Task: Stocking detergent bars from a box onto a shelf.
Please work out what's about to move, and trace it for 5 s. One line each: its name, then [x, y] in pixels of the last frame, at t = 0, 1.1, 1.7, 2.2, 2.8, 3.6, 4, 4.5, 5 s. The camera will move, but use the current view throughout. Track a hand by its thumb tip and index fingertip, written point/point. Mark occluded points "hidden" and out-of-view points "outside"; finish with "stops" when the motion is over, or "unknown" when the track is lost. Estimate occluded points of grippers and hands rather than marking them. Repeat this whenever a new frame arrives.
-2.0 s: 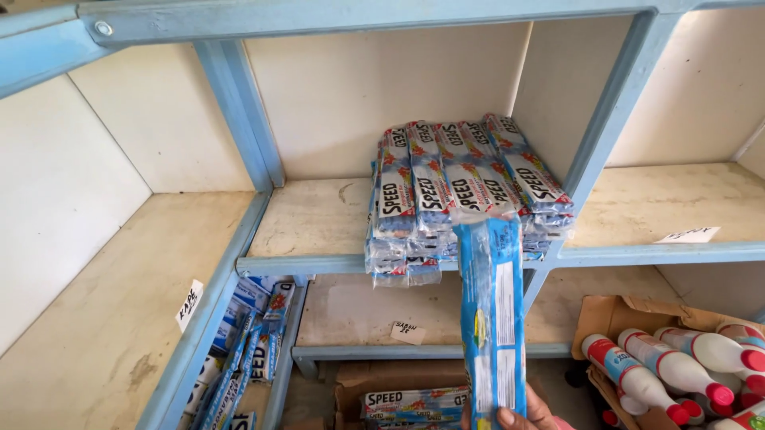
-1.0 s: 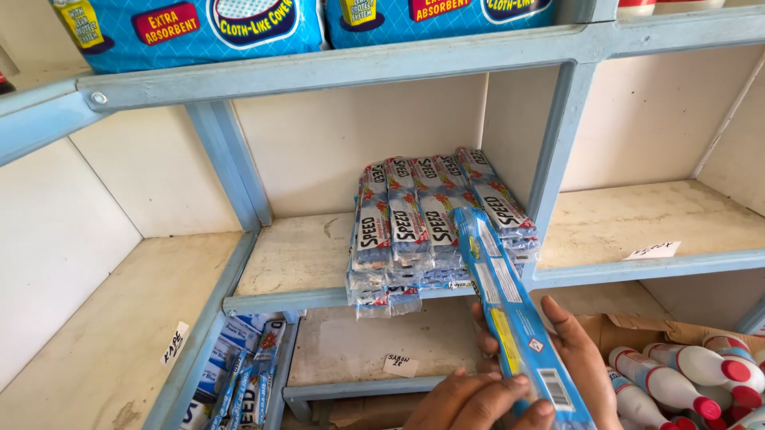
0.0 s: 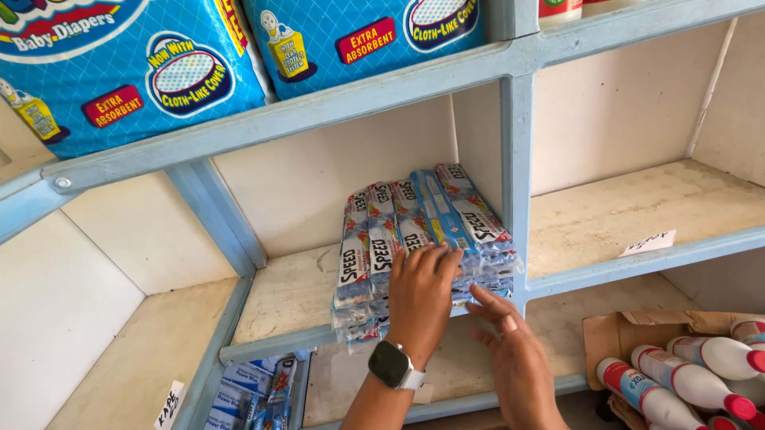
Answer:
Speed detergent bar pack: hidden hidden hidden hidden hidden [433, 404] [460, 332] [450, 344] [450, 309]
left hand: [451, 272]/[458, 251] [486, 336]/[491, 304] outside outside outside [428, 427]/[419, 398] outside/[446, 422] unknown
right hand: [514, 316]/[480, 295] [480, 354]/[500, 306] outside/[470, 377] outside/[463, 393] [467, 412]/[461, 383] outside/[471, 414] outside/[487, 382] [495, 376]/[440, 352] outside/[488, 387]

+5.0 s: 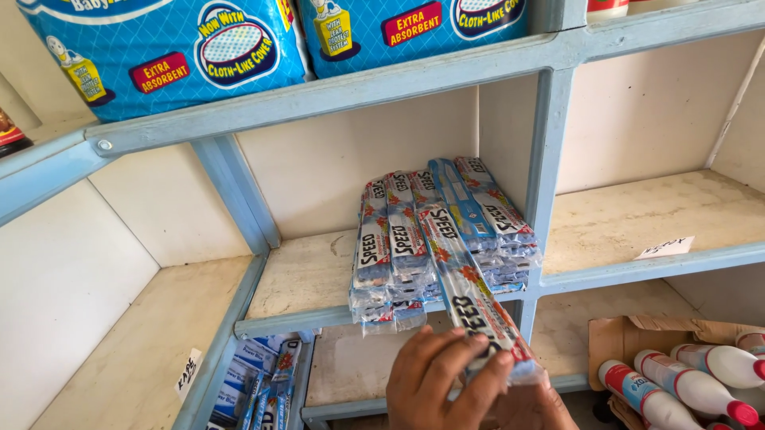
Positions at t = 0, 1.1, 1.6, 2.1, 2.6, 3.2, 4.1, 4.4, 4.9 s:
Speed detergent bar pack: [466, 287] [429, 208] [430, 216] stops
Speed detergent bar pack: hidden hidden hidden hidden hidden hidden outside [430, 379] [438, 312]
left hand: [507, 381]/[508, 361] [464, 276]/[458, 244] [464, 285]/[466, 249] [479, 410]/[481, 383] outside outside outside [425, 415]/[406, 376] [440, 415]/[437, 404]
right hand: [534, 418]/[494, 368] [462, 307]/[482, 257] [465, 291]/[481, 247] [481, 417]/[472, 389] outside/[468, 420] outside/[471, 418] [507, 381]/[517, 340] outside/[461, 411] [463, 398]/[451, 368]

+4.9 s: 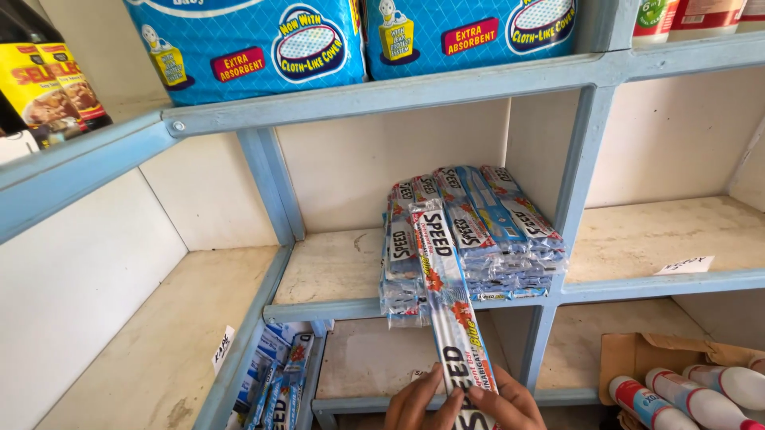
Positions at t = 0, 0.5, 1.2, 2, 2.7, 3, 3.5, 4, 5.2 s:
Speed detergent bar pack: [452, 311] [461, 297] [441, 205] [441, 229] stops
left hand: [457, 401]/[456, 390] [465, 378]/[454, 353] [436, 256]/[427, 233] [474, 343]/[456, 305] outside outside outside outside outside/[497, 407]
right hand: [476, 391]/[465, 363] [506, 366]/[467, 338] [503, 370]/[471, 333] outside/[461, 423] outside/[471, 419] outside/[468, 422] outside/[463, 427] [502, 375]/[496, 359] [532, 399]/[513, 379]

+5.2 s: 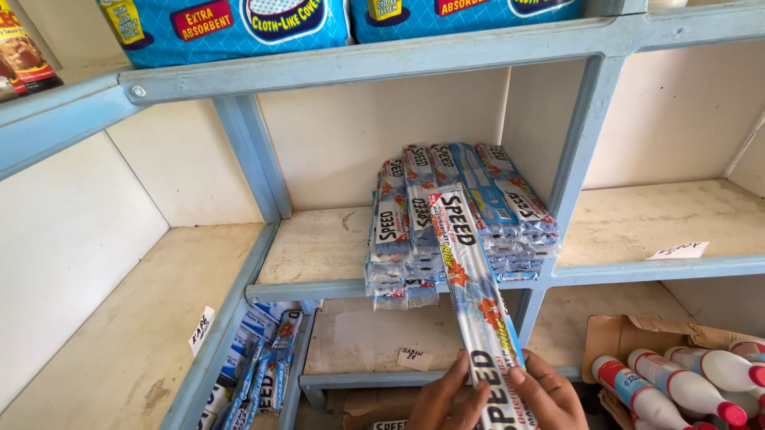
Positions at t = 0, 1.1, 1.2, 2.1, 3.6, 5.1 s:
Speed detergent bar pack: [476, 305] [517, 274] [514, 273] [467, 221] [466, 204] [466, 204]
left hand: [483, 409]/[479, 382] [532, 364]/[528, 336] [533, 366]/[516, 323] [481, 290]/[466, 258] [454, 300]/[463, 269] outside

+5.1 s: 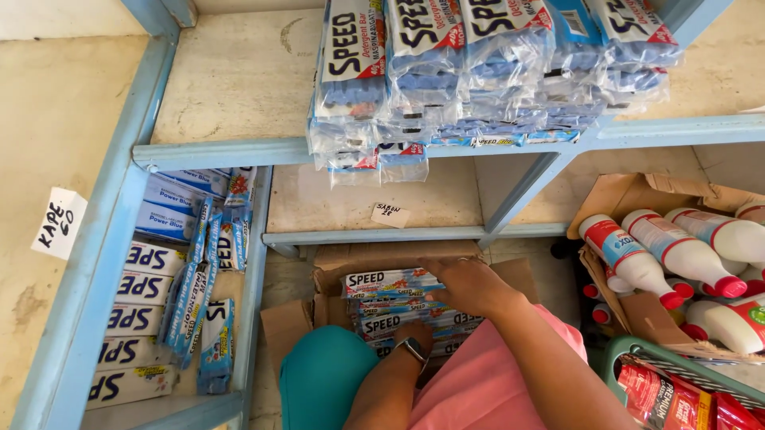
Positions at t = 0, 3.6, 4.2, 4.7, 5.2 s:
Speed detergent bar pack: hidden [616, 158] [592, 113] outside outside
left hand: [425, 350]/[423, 330] [601, 278]/[566, 166] [544, 124]/[538, 78] [459, 67]/[487, 30] [449, 65]/[483, 27]

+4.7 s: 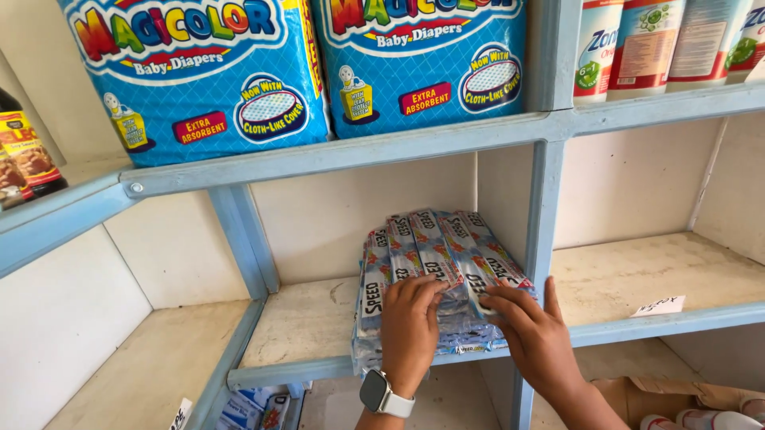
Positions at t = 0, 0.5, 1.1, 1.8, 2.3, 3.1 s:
Speed detergent bar pack: [470, 257] [462, 246] [461, 239] stops
left hand: [436, 299]/[444, 283] [431, 298]/[442, 282] [465, 294]/[461, 265] [479, 317]/[463, 274] outside outside
right hand: [498, 319]/[487, 299] [465, 316]/[479, 269] [460, 306]/[473, 264] [462, 321]/[474, 283] outside outside

